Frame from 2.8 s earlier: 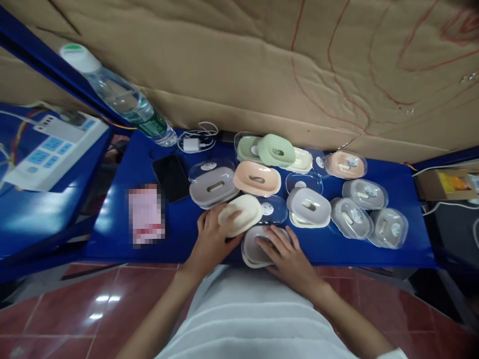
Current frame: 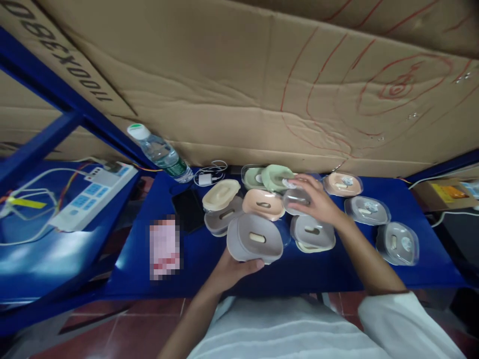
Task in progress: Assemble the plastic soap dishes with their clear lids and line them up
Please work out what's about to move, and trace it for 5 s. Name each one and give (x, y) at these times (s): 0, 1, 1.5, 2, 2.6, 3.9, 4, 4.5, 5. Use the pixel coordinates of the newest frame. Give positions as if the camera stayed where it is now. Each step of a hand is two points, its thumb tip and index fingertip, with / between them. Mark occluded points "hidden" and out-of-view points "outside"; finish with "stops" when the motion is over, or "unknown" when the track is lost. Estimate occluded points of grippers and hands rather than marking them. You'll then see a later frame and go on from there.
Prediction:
grey slotted soap tray: (254, 238) (285, 180) (304, 176) stops
cream soap dish base: (258, 261) (248, 202) (256, 198) (264, 201) stops
grey slotted soap tray: (397, 244) (397, 244) (395, 237) (407, 237) (263, 230) (297, 199) (300, 199) (309, 202) (309, 202)
cream soap dish base: hidden hidden hidden (391, 236) (264, 253) (235, 189) (233, 184) (252, 195) (252, 195)
clear lid with sticker: (400, 242) (400, 242) (396, 234) (420, 241) (288, 203) (268, 172) stops
grey slotted soap tray: (367, 211) (367, 211) (367, 211) (367, 211) (367, 211) (367, 211) (367, 211) (360, 218) (355, 219)
clear lid with sticker: (369, 208) (369, 208) (369, 208) (369, 208) (369, 208) (369, 208) (369, 208) (363, 215) (366, 221)
left hand: (263, 261)/(259, 232) (263, 218)/(235, 189) (254, 214)/(237, 188) (286, 251)/(282, 218) (259, 244)/(249, 218) unknown
right hand: (290, 204)/(288, 182) (291, 196)/(285, 184) (371, 226)/(394, 216) (394, 250)/(419, 242) (284, 227)/(281, 193) (298, 214)/(290, 200) (308, 214)/(303, 198) (357, 226)/(367, 207) (354, 231)/(365, 207)

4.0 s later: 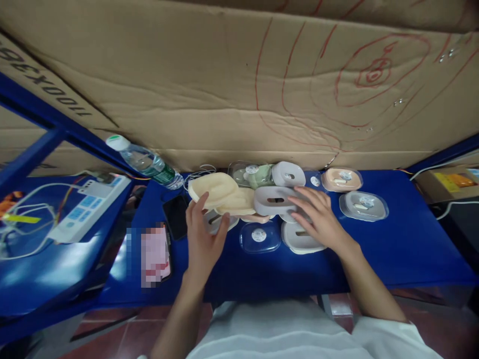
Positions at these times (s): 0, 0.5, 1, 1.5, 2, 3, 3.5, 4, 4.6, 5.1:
grey slotted soap tray: (275, 200) (294, 200) stops
cream soap dish base: (213, 188) (234, 198) stops
grey slotted soap tray: (364, 207) (357, 214) (347, 217) (240, 232) (231, 224) (257, 166) stops
clear lid with sticker: (365, 203) (360, 211) (357, 218) (264, 188) (246, 175) hidden hidden hidden hidden hidden
peach slotted soap tray: (341, 181) (341, 181) (341, 181) (341, 181) (341, 181) (337, 179) (343, 198) (246, 235) (248, 229) (320, 168)
clear lid with sticker: (344, 177) (344, 177) (344, 177) (344, 177) (344, 177) (340, 176) (358, 196) (284, 196) (292, 195) (292, 195)
left hand: (228, 214)/(209, 193) (208, 218)/(205, 209) (235, 227)/(223, 203) (241, 250)/(213, 215) (234, 241)/(205, 208) (242, 250)/(249, 231) (297, 296)/(287, 237) (245, 257)/(223, 222) (256, 255)/(224, 216) (215, 203)/(176, 189)
right hand: (295, 214)/(288, 198) (354, 223)/(364, 202) (345, 230)/(357, 203) (261, 206)/(258, 173) (243, 247)/(223, 226) (333, 189)/(334, 173) (340, 214)/(348, 179) (278, 231)/(264, 188) (269, 250)/(248, 236) (330, 174)/(326, 172)

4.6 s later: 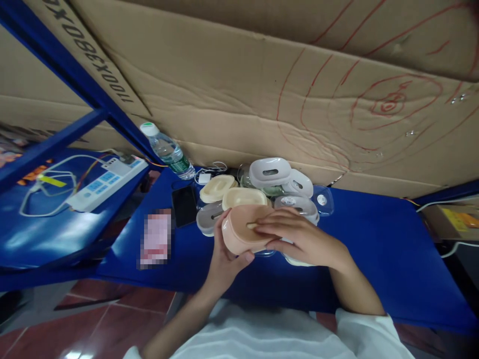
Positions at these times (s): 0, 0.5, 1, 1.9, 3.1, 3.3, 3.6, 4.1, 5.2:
grey slotted soap tray: (209, 217) (209, 217) (209, 217) (209, 217) (207, 233) (205, 250) (212, 285) (249, 278) (240, 295)
cream soap dish base: hidden hidden hidden (232, 228) (232, 228) (232, 228) (209, 230) (213, 222) (245, 273)
peach slotted soap tray: (249, 228) (327, 184) (323, 191) (350, 205) stops
left hand: (254, 252)/(229, 212) (223, 198)/(191, 178) (224, 194)/(198, 174) (183, 270)/(195, 288) (205, 239)/(206, 231) (200, 254)/(201, 244) (208, 292)/(210, 281) (223, 277)/(234, 263) (234, 301)/(222, 284)
right hand: (267, 250)/(249, 232) (336, 189)/(332, 187) (320, 190)/(323, 190) (362, 288)/(353, 277) (263, 269)/(258, 264) (260, 271)/(256, 267) (261, 274)/(255, 265) (271, 292)/(264, 285) (262, 305)/(253, 295)

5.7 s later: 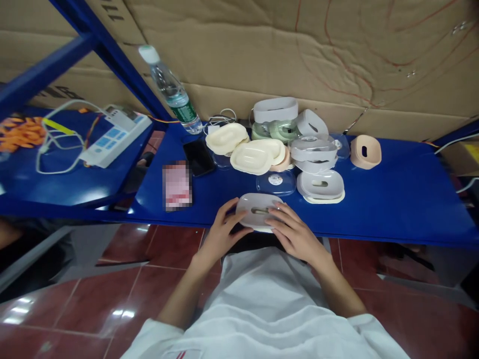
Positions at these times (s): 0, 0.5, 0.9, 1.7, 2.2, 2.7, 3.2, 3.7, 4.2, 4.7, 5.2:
grey slotted soap tray: (260, 210) (260, 212) (257, 210) (234, 203) (247, 207) (273, 219) (273, 218) (282, 223) (375, 215) (383, 189) (383, 189)
cream soap dish base: (260, 228) (263, 224) (260, 217) hidden hidden hidden hidden hidden hidden hidden hidden
clear lid with sticker: (275, 182) (275, 182) (275, 182) (275, 182) (291, 207) (273, 212) (274, 213) (282, 218) (375, 211) (384, 185) (384, 185)
cream soap dish base: (251, 159) (251, 159) (251, 159) (251, 159) (251, 159) (251, 159) (251, 159) (251, 159) (251, 159) (252, 176) (250, 175)
left hand: (248, 228)/(249, 214) (250, 228)/(251, 213) (247, 225)/(249, 213) (225, 217)/(226, 208) (235, 220)/(237, 212) (258, 231)/(255, 208) (258, 231)/(261, 213) (257, 231)/(261, 212) (245, 208)/(250, 193) (247, 206)/(251, 186) (246, 208)/(253, 191)
right hand: (276, 232)/(264, 223) (273, 233)/(266, 222) (270, 228)/(261, 219) (280, 215)/(279, 195) (299, 231)/(299, 217) (289, 234)/(284, 221) (287, 235)/(284, 224) (293, 239)/(291, 229) (367, 229)/(387, 220) (318, 205)/(311, 197) (317, 202)/(311, 193)

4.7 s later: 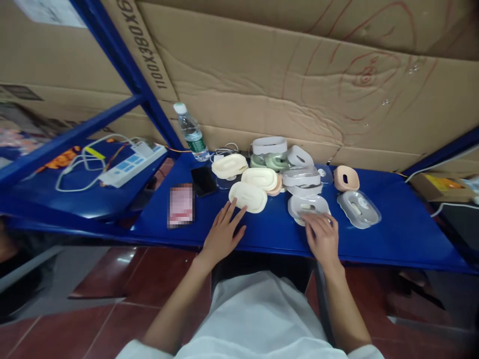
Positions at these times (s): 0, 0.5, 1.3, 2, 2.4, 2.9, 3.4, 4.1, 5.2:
grey slotted soap tray: (308, 207) (304, 211) (279, 220) (259, 223) (260, 222) (259, 223) (256, 224) (259, 223) (229, 204)
cream soap dish base: (312, 219) (312, 219) (312, 219) (312, 219) (312, 219) (312, 219) (312, 219) (312, 219) (300, 223)
cream soap dish base: (248, 196) (246, 195) (245, 215) (255, 237) (259, 237) hidden hidden hidden hidden
clear lid with sticker: (302, 173) (302, 173) (302, 173) (302, 173) (299, 171) (298, 167) (255, 219) (258, 218) (228, 200)
left hand: (242, 224)/(246, 205) (241, 226)/(248, 209) (237, 231)/(242, 223) (251, 241)/(256, 227) (251, 239)/(255, 227) (250, 239)/(255, 226) (249, 239)/(247, 216) (248, 237)/(250, 218) (252, 232)/(257, 217)
right hand: (305, 222)/(299, 215) (304, 220)/(298, 211) (279, 240)/(276, 227) (270, 238)/(260, 229) (308, 180)/(304, 168) (310, 166)/(305, 163) (268, 231)/(259, 218) (261, 239)/(250, 226) (304, 248)/(296, 237)

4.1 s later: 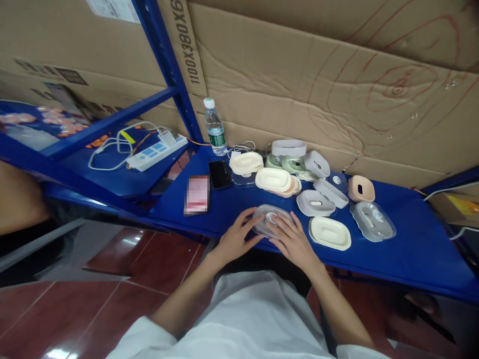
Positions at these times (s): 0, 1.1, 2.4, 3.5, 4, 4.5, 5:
grey slotted soap tray: (315, 203) (315, 203) (311, 203) (304, 222) (282, 225) stops
grey slotted soap tray: (271, 222) (244, 200) stops
cream soap dish base: (330, 233) (312, 229) (283, 226) (277, 228) (278, 241) hidden hidden
clear lid with sticker: (271, 217) (244, 196) stops
cream soap dish base: hidden hidden hidden (315, 205) (315, 205) (315, 205) (311, 193)
clear lid with sticker: hidden hidden hidden hidden hidden (316, 218) (314, 202)
left hand: (259, 235)/(263, 217) (264, 230)/(271, 216) (278, 237)/(282, 220) (268, 240)/(274, 221) (268, 241)/(274, 229) stops
right hand: (271, 239)/(263, 224) (314, 254)/(307, 241) (317, 219)/(317, 211) (303, 242)/(296, 234) (283, 243)/(273, 236) (308, 237)/(307, 221) (326, 214)/(325, 208)

